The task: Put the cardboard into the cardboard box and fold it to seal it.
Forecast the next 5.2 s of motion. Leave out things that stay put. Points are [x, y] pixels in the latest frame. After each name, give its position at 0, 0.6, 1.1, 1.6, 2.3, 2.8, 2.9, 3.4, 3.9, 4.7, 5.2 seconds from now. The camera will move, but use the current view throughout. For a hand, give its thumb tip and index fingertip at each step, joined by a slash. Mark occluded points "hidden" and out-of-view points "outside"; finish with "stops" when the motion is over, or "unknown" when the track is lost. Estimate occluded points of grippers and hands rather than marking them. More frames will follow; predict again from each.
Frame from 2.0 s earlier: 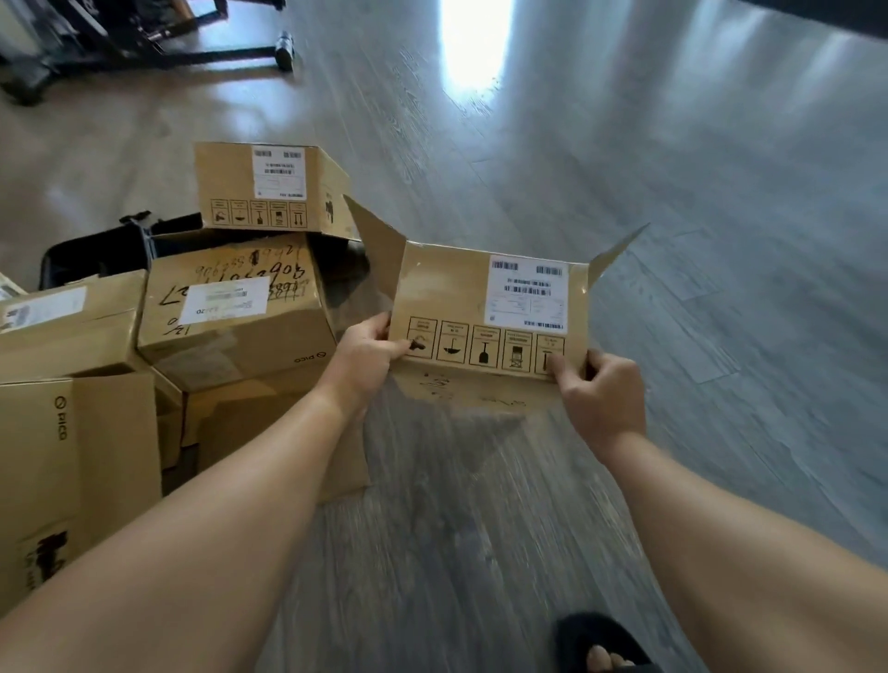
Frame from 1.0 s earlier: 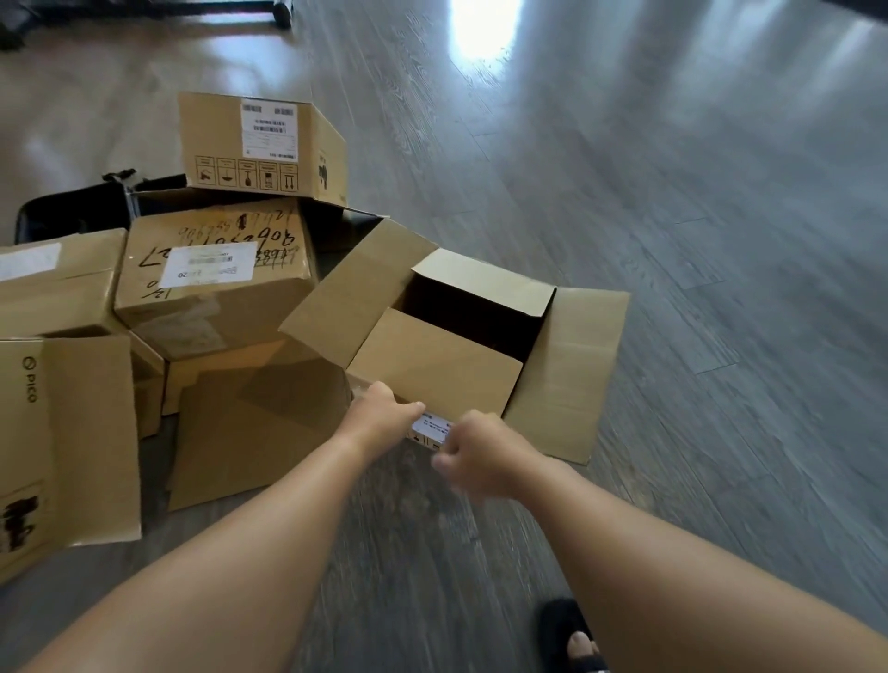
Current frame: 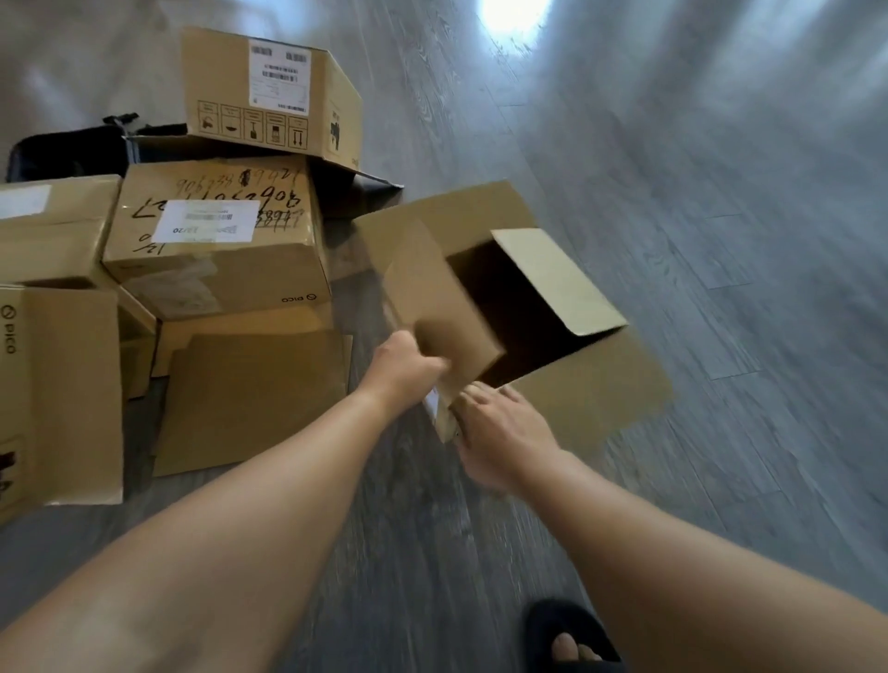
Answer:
brown cardboard box with white shipping labels: [497, 333] [512, 392] [538, 365] [533, 371] [521, 339] [530, 328] stops
flat cardboard sheets: [253, 398] [253, 398] [253, 398] [253, 398] [253, 398] [253, 398] [253, 398] [251, 395] [263, 419] [184, 274] [441, 254]
left hand: [437, 361]/[432, 343] [384, 356]/[394, 370] [439, 400]/[455, 381] [434, 372]/[419, 332] [440, 379]/[412, 328] [289, 397]/[269, 380] [252, 420]/[236, 413] [206, 449]/[176, 442] [180, 459]/[152, 474] [58, 310]/[10, 347] [347, 293]/[329, 297]
right hand: [445, 434]/[445, 390] [419, 441]/[392, 368] [474, 416]/[458, 378] [568, 411]/[603, 382] [570, 403]/[617, 379] [359, 427]/[349, 385] [330, 444]/[318, 424] [311, 460]/[324, 446] [331, 440]/[362, 429] [276, 308]/[296, 307] [517, 301]/[537, 290]

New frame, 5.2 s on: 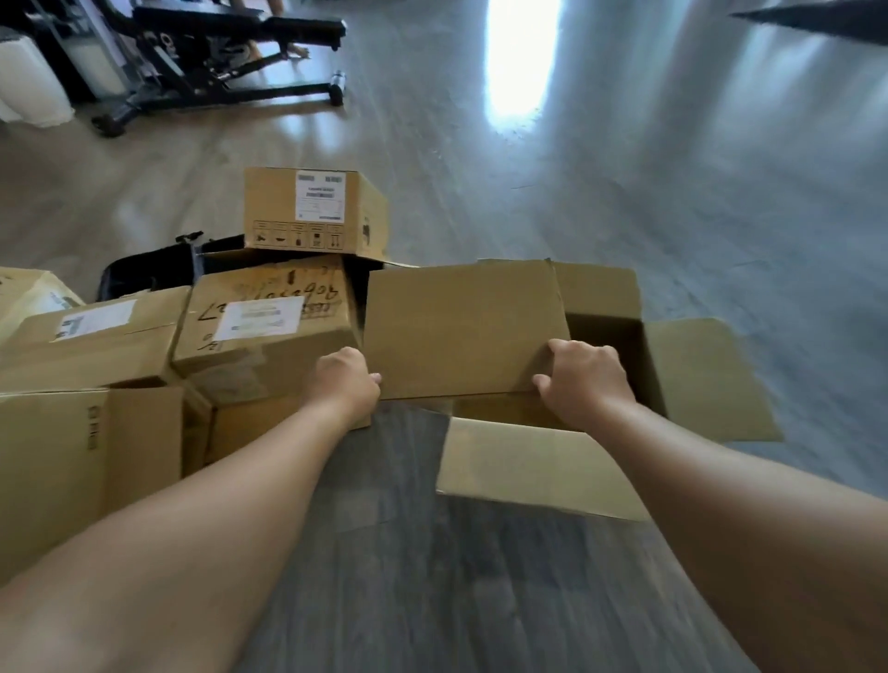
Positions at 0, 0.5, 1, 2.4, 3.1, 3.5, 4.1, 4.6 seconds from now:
brown cardboard box with white shipping labels: [562, 409] [562, 409] [562, 409] [549, 371] [550, 362] [540, 394] [533, 414] [537, 405]
flat cardboard sheets: [465, 330] [559, 370] [554, 396] hidden hidden hidden hidden hidden
left hand: [383, 373]/[367, 378] [473, 398]/[464, 403] [447, 387]/[439, 386] [439, 417]/[479, 392] [463, 373]/[458, 362] [468, 387]/[445, 360] [457, 431]/[438, 389] [467, 427]/[450, 413]
right hand: [540, 368]/[559, 356] [627, 415]/[644, 408] [656, 419]/[670, 415] [680, 449]/[630, 408] [659, 393]/[658, 381] [632, 428]/[634, 413] [618, 376]/[624, 370] [608, 350]/[628, 319]

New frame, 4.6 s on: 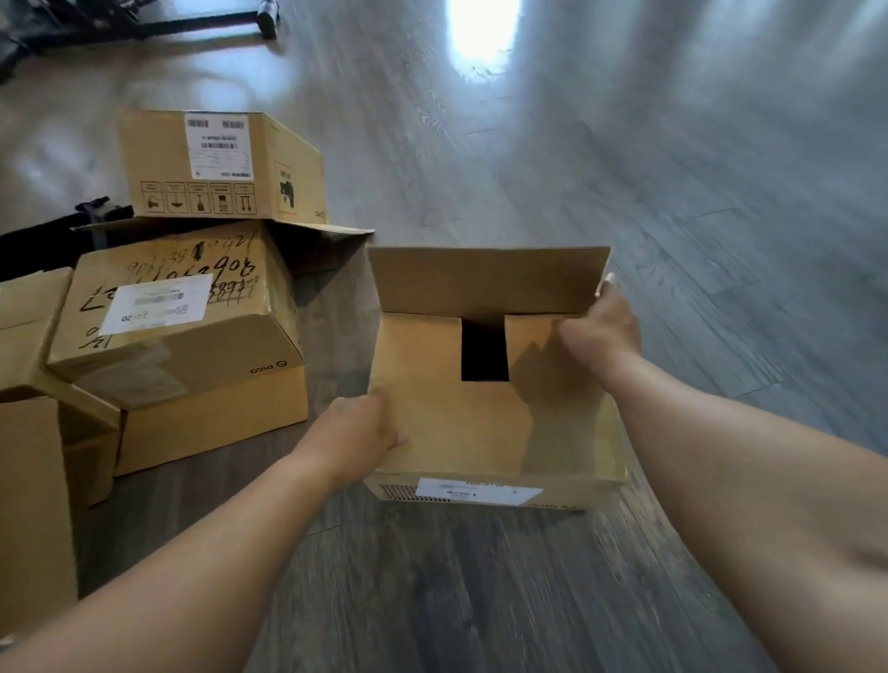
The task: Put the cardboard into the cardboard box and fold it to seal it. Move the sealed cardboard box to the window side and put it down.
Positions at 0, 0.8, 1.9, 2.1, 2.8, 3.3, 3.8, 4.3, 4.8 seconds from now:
left hand: [403, 425]/[384, 409] [404, 407]/[394, 365] unknown
right hand: [564, 324]/[587, 285] [554, 387]/[568, 361] unknown

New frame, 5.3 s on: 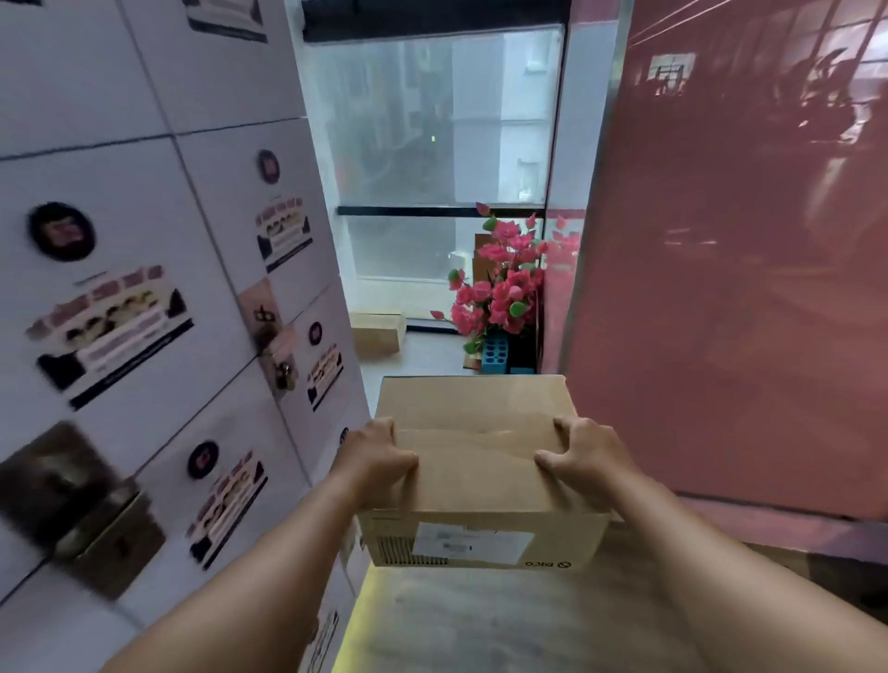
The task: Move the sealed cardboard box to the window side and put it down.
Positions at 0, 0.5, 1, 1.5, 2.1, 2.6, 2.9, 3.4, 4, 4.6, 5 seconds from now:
brown cardboard box with white shipping labels: [476, 465] [461, 349] [440, 279] [423, 253] [410, 274] [430, 306] [434, 324] [431, 335] stops
left hand: [416, 453]/[406, 443] [419, 324]/[411, 321] [409, 259]/[404, 258] [399, 232]/[395, 233] [388, 253]/[383, 254] [407, 288]/[405, 287] [410, 309]/[409, 307] [409, 320]/[408, 320] [414, 288]/[410, 290] [438, 213]/[434, 223] [473, 211]/[470, 222]
right hand: [531, 451]/[548, 426] [492, 315]/[502, 308] [465, 251]/[471, 250] [444, 228]/[447, 228] [423, 253]/[429, 253] [440, 290]/[447, 289] [443, 310]/[450, 307] [441, 324]/[447, 319] [439, 295]/[446, 295] [455, 222]/[465, 228] [480, 221]/[489, 233]

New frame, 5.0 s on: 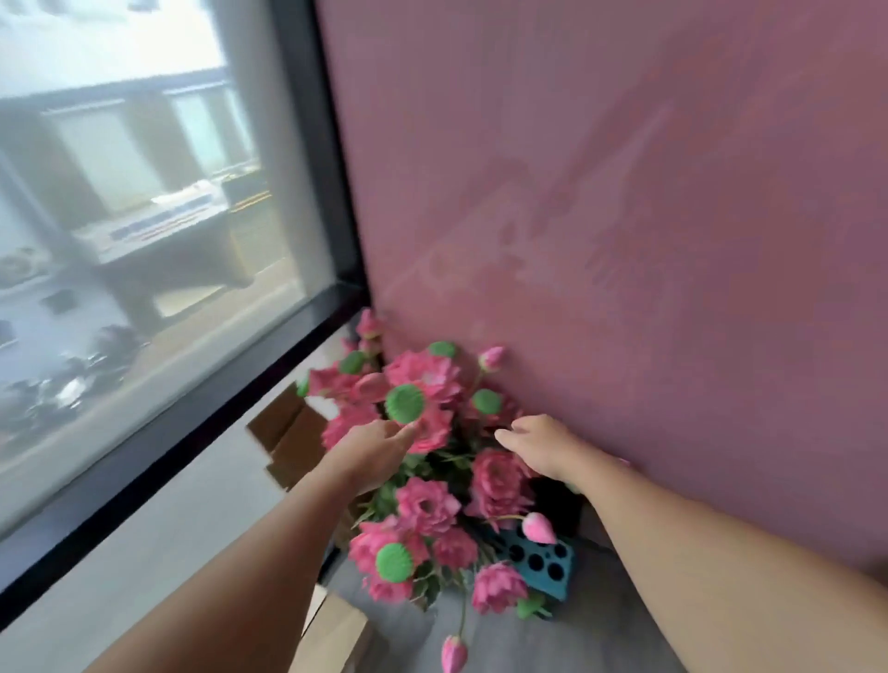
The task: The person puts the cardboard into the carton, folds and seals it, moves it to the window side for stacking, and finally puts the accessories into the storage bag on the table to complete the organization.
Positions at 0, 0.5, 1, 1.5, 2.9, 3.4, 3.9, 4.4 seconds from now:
left hand: [416, 424]/[403, 450] [794, 472]/[761, 475] outside outside outside unknown
right hand: [493, 431]/[506, 432] [879, 523]/[874, 539] outside outside outside unknown

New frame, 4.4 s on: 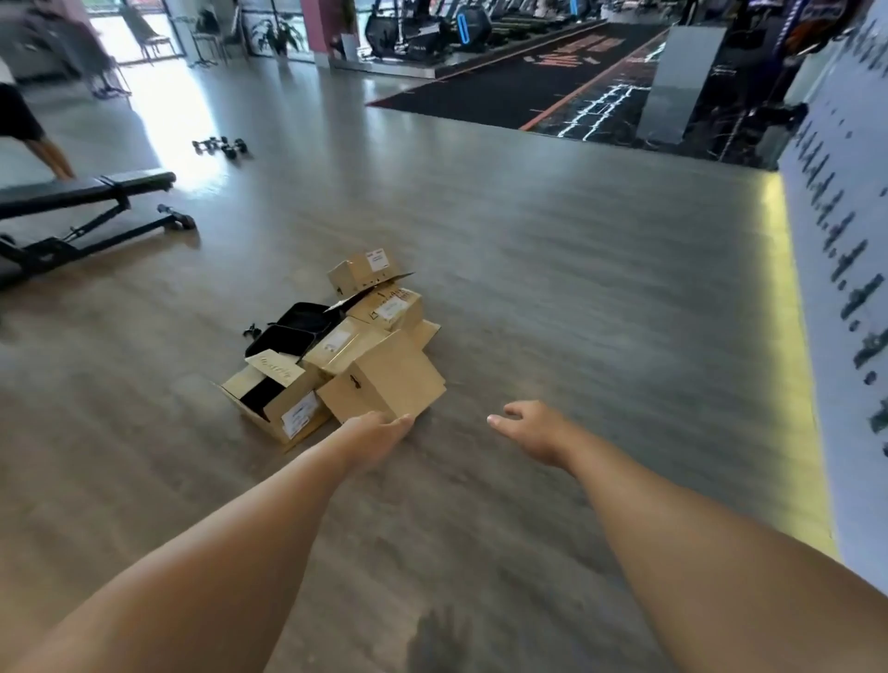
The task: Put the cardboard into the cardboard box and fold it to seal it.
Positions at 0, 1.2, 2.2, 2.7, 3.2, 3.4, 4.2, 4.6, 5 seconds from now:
brown PICO cardboard box with small barcode label: [384, 384] [384, 384] [388, 397] [375, 445] [362, 461] [350, 474] [342, 471] [357, 470] [351, 472]
left hand: [411, 413]/[396, 425] [399, 327]/[395, 346] [390, 394]/[374, 399] [364, 436]/[366, 461] [364, 467]/[364, 471] [367, 482]/[365, 483] [390, 488]/[383, 492] [399, 481]/[397, 486] [385, 483]/[392, 491]
right hand: [485, 419]/[504, 412] [430, 309]/[432, 311] [419, 370]/[414, 369] [397, 408]/[378, 402] [375, 403]/[374, 415] [366, 418]/[362, 421] [390, 434]/[375, 425] [393, 433]/[394, 434] [395, 434]/[404, 432]

